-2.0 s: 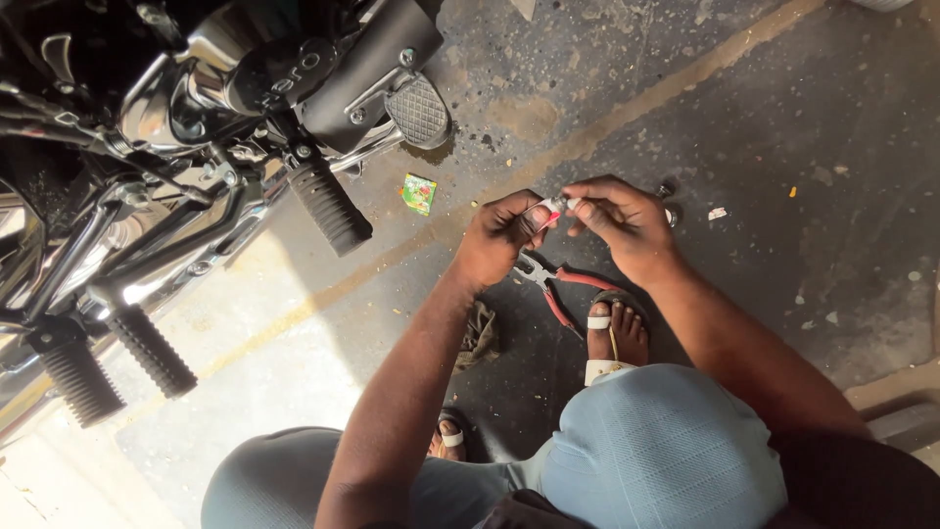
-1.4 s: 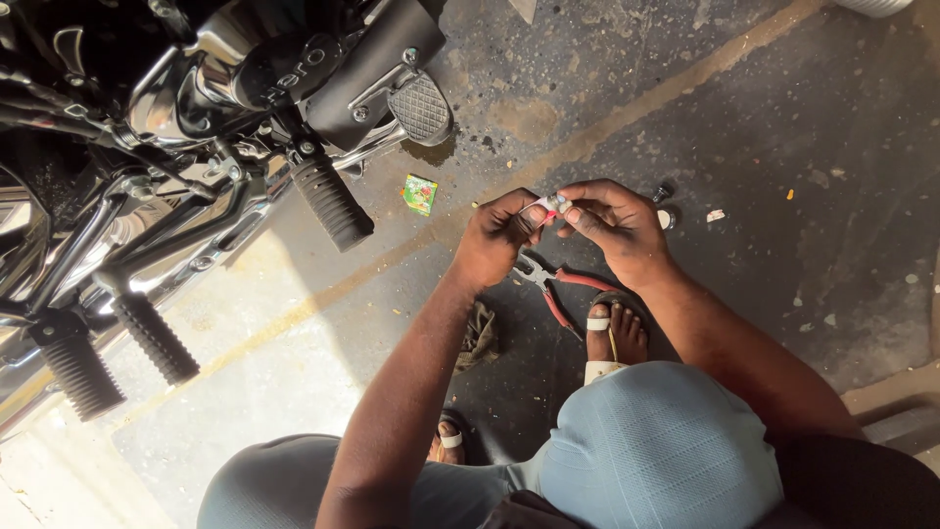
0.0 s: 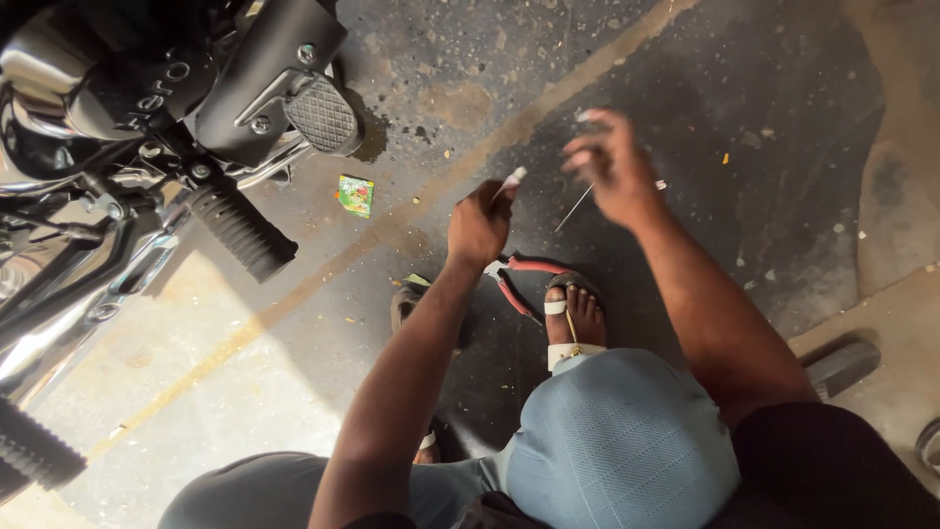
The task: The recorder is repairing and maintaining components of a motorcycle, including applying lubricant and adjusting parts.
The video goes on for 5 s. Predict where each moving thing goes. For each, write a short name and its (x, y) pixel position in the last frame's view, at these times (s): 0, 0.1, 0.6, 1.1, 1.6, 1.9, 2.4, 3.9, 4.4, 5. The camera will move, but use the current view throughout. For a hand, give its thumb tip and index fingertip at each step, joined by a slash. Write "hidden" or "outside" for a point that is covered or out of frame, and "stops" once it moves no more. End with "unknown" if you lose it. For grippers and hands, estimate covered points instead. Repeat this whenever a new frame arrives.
small red and white tube: (508, 184) (510, 185) (457, 133) stops
oil dipstick with black cap: (579, 203) (579, 203) (498, 185) (153, 474) hidden hidden hidden (228, 346) (89, 378) outside
left hand: (512, 187)/(508, 189) (513, 195)/(511, 191) (506, 200)/(501, 174) (418, 219)/(428, 191) (426, 264)/(435, 247) (427, 254)/(432, 239) (426, 244)/(424, 239) (426, 184)/(402, 202) (280, 165)/(296, 163) (274, 192)/(248, 146)
right hand: (572, 163)/(579, 126) (612, 157)/(600, 121) (547, 201)/(576, 143) (555, 244)/(521, 196) (520, 236)/(500, 213) (523, 263)/(496, 223) (524, 267)/(492, 229) (502, 260)/(470, 232) (461, 173)/(461, 142) outside

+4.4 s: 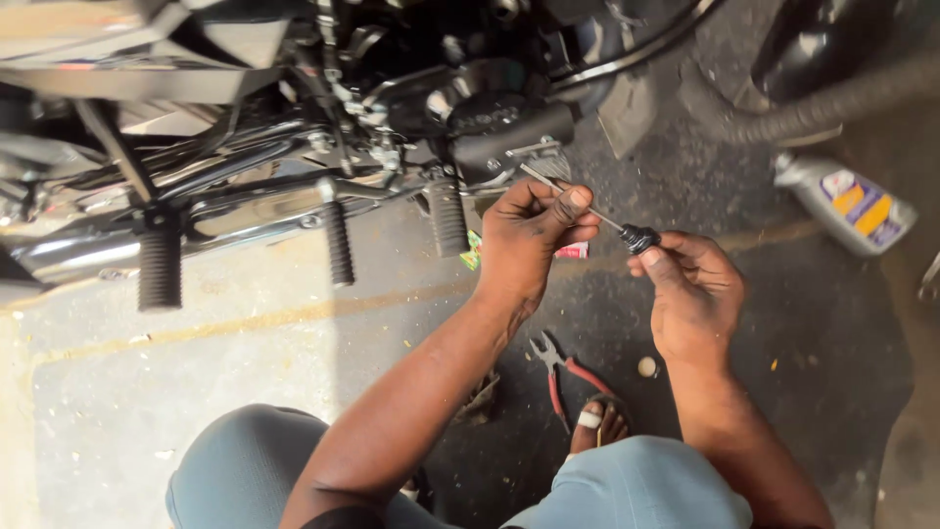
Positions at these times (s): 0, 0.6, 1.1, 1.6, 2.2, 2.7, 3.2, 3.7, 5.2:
oil dipstick with black cap: (599, 215) (545, 2) outside outside (538, 13) outside outside outside hidden
left hand: (578, 194)/(572, 199) (529, 210)/(512, 181) (530, 218)/(514, 177) (534, 220)/(519, 181) (541, 225)/(523, 187) (541, 222)/(527, 186) (543, 223)/(529, 190) (546, 223)/(530, 189) (553, 228)/(532, 188)
right hand: (651, 253)/(659, 236) outside outside outside (506, 11)/outside (577, 7)/outside outside (546, 7)/outside outside

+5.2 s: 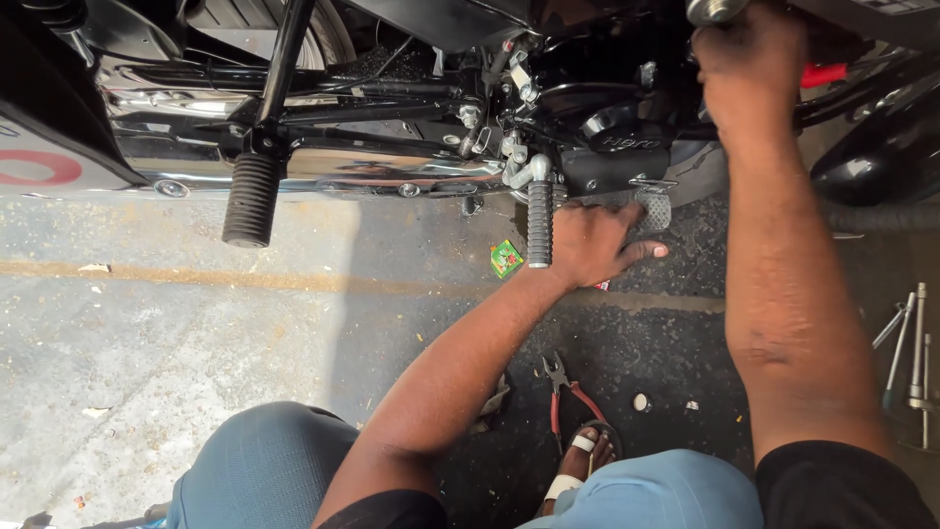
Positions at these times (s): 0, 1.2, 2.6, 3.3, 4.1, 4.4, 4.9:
red-handled pliers: (566, 394) (566, 394) (566, 394) (642, 351) (854, 196) (781, 138) (781, 63)
left hand: (662, 253)/(635, 211) (661, 251)/(631, 209) (656, 225)/(633, 202) (657, 223)/(634, 199) (638, 260)/(661, 209) (608, 270)/(608, 243) (620, 252)/(623, 214)

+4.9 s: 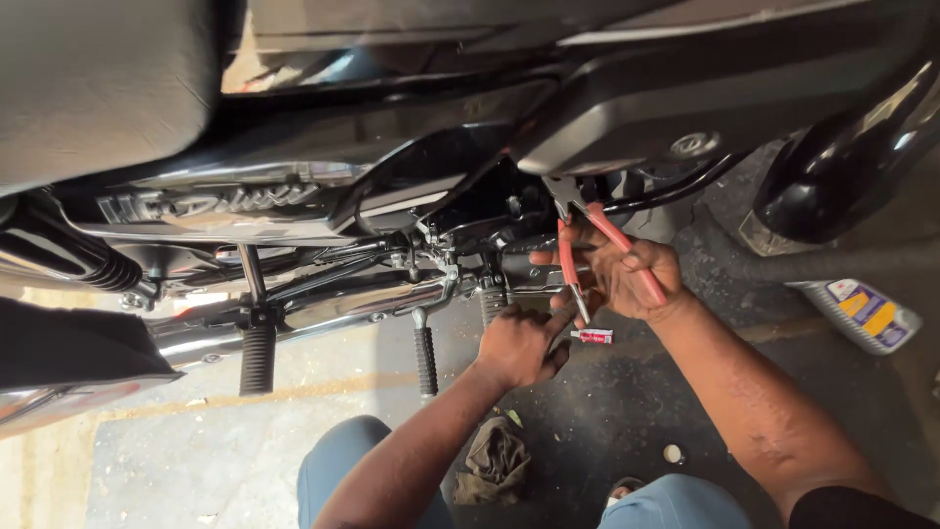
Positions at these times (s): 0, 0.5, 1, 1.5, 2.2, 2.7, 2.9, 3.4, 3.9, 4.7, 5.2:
red-handled pliers: (585, 231) (483, 206) (530, 219) (585, 198) (577, 209) (456, 301) (530, 273) (606, 198) (577, 195) (565, 192) (559, 202)
left hand: (564, 348)/(563, 313) (562, 346)/(561, 290) (558, 346)/(571, 308) (561, 354)/(575, 297) (563, 351)/(573, 310) (555, 356)/(560, 312) (550, 337)/(554, 308) (550, 332)/(552, 309) (549, 335)/(549, 313) (551, 337)/(549, 313) (556, 335)/(554, 311)
right hand: (635, 266)/(565, 229) (483, 249)/(487, 226) (535, 294)/(514, 235) (645, 228)/(637, 160) (622, 223)/(643, 188) (507, 327)/(492, 298) (589, 303)/(560, 270) (669, 230)/(639, 169) (620, 210)/(628, 177) (627, 215)/(635, 189) (609, 221)/(628, 195)

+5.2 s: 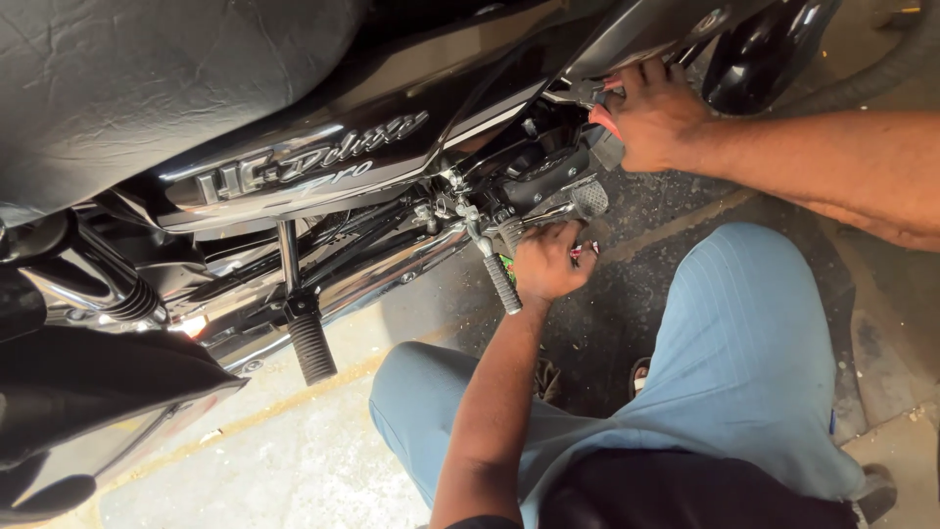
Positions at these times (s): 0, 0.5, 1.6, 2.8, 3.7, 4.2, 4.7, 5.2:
red-handled pliers: (599, 112) (597, 125) (654, 254) stops
dirty grey-brown rag: (546, 379) (546, 379) (679, 127) (563, 124) (553, 133) (573, 118) (564, 102) (599, 146)
left hand: (589, 244)/(581, 225) (582, 259)/(572, 237) (633, 288)/(627, 219) (215, 50)/outside (230, 56)/outside (233, 76)/outside (221, 105)/outside (244, 99)/outside
right hand: (608, 132)/(617, 105) (624, 186)/(601, 131) (665, 165)/(661, 148) (551, 168)/(536, 139) (521, 169)/(511, 143) (570, 142)/(567, 114) (581, 118)/(560, 105) (605, 109)/(591, 91)

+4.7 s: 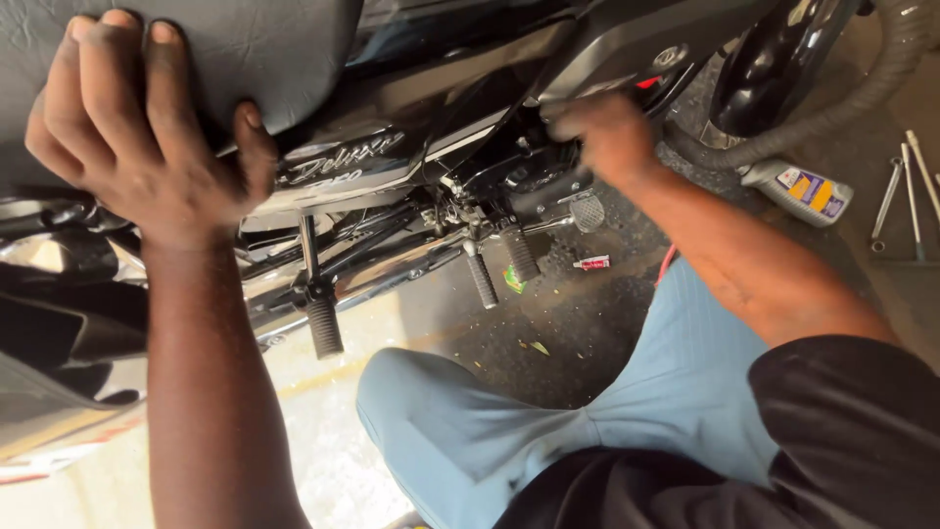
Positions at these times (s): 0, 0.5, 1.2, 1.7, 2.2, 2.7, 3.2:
small red and white tube: (592, 263) (592, 263) (592, 263) (592, 263) (595, 258) (625, 308) (628, 303)
red-handled pliers: (668, 260) (668, 260) (668, 260) (668, 260) (668, 260) (672, 288) hidden
dirty grey-brown rag: (566, 118) (598, 159) (561, 361) (509, 361) (542, 380) (610, 336) (619, 332)
left hand: (236, 109)/(151, 18) (249, 105)/(175, 20) (586, 354)/(567, 354) (520, 305)/(528, 328) (553, 343)/(556, 356) (623, 308)/(621, 321) (626, 318)/(627, 314)
right hand: (583, 133)/(561, 120) (607, 125)/(593, 108) (570, 427)/(564, 392) (667, 321)/(642, 302) (602, 271)/(600, 258) (692, 292)/(682, 270) (882, 214)/(906, 210)

